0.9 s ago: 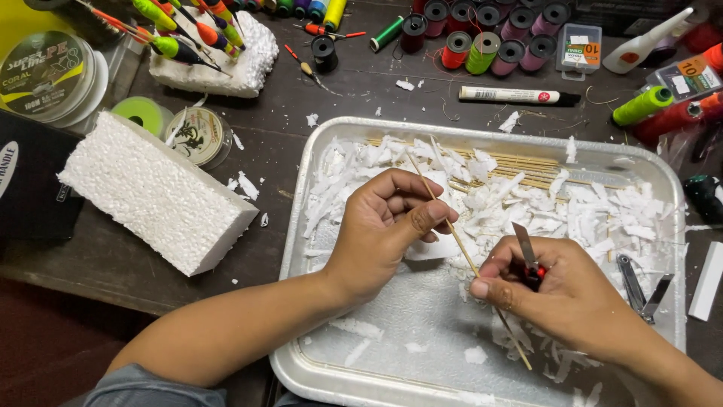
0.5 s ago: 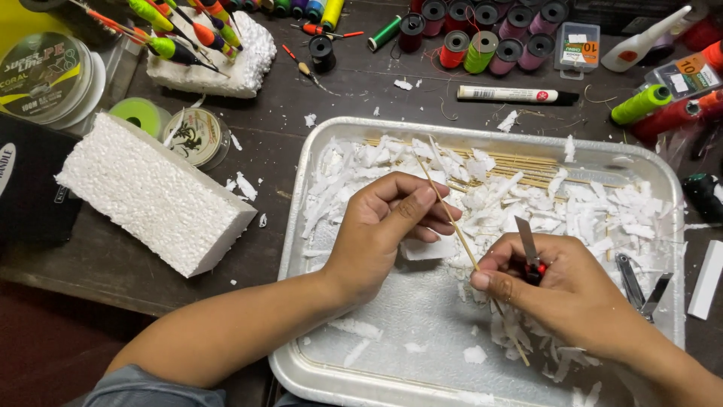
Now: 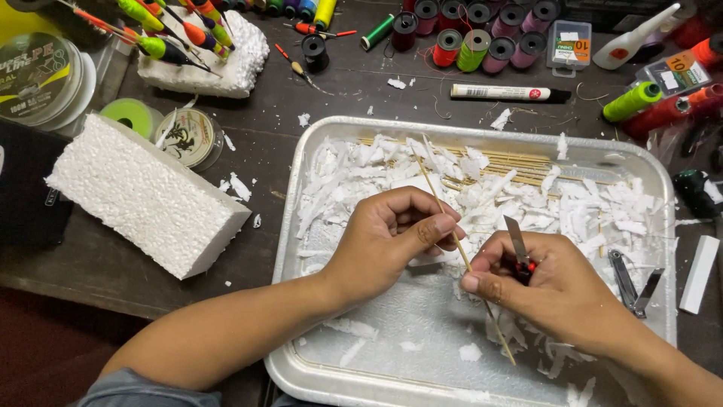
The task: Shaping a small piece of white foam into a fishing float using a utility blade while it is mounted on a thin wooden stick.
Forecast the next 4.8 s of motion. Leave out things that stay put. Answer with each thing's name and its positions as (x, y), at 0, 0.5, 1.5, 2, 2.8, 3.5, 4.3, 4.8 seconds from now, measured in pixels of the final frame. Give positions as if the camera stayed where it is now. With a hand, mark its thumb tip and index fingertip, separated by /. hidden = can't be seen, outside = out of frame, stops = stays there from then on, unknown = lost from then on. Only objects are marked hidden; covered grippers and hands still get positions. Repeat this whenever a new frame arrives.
thin wooden stick: (467, 261) (462, 261) (458, 270) (455, 277) (449, 274) stops
red-handled utility knife: (523, 261) (515, 268) (558, 243) (545, 233) (508, 254) (507, 256) (509, 251) (521, 241)
left hand: (450, 222)/(449, 226) (453, 230)/(456, 232) (465, 258)/(476, 241) (470, 263)/(470, 259) (468, 260)/(459, 257) (467, 259)/(460, 255) stops
right hand: (463, 281)/(473, 285) (457, 286)/(471, 290) (560, 216)/(551, 219) (534, 221)/(531, 234) (494, 249)/(495, 255) (495, 249)/(497, 253) (496, 248)/(497, 250) (511, 240)/(505, 243)

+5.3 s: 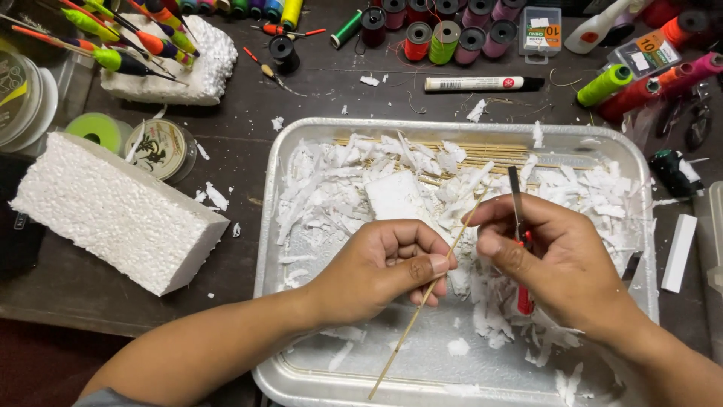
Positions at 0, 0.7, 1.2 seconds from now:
thin wooden stick: (428, 293) (423, 284) (363, 186)
red-handled utility knife: (522, 237) (528, 229) (528, 222)
left hand: (446, 263)/(451, 267) (432, 241)/(446, 241) (343, 183)/(345, 179)
right hand: (478, 241)/(470, 223) (499, 225)/(484, 224) (481, 223)/(469, 213)

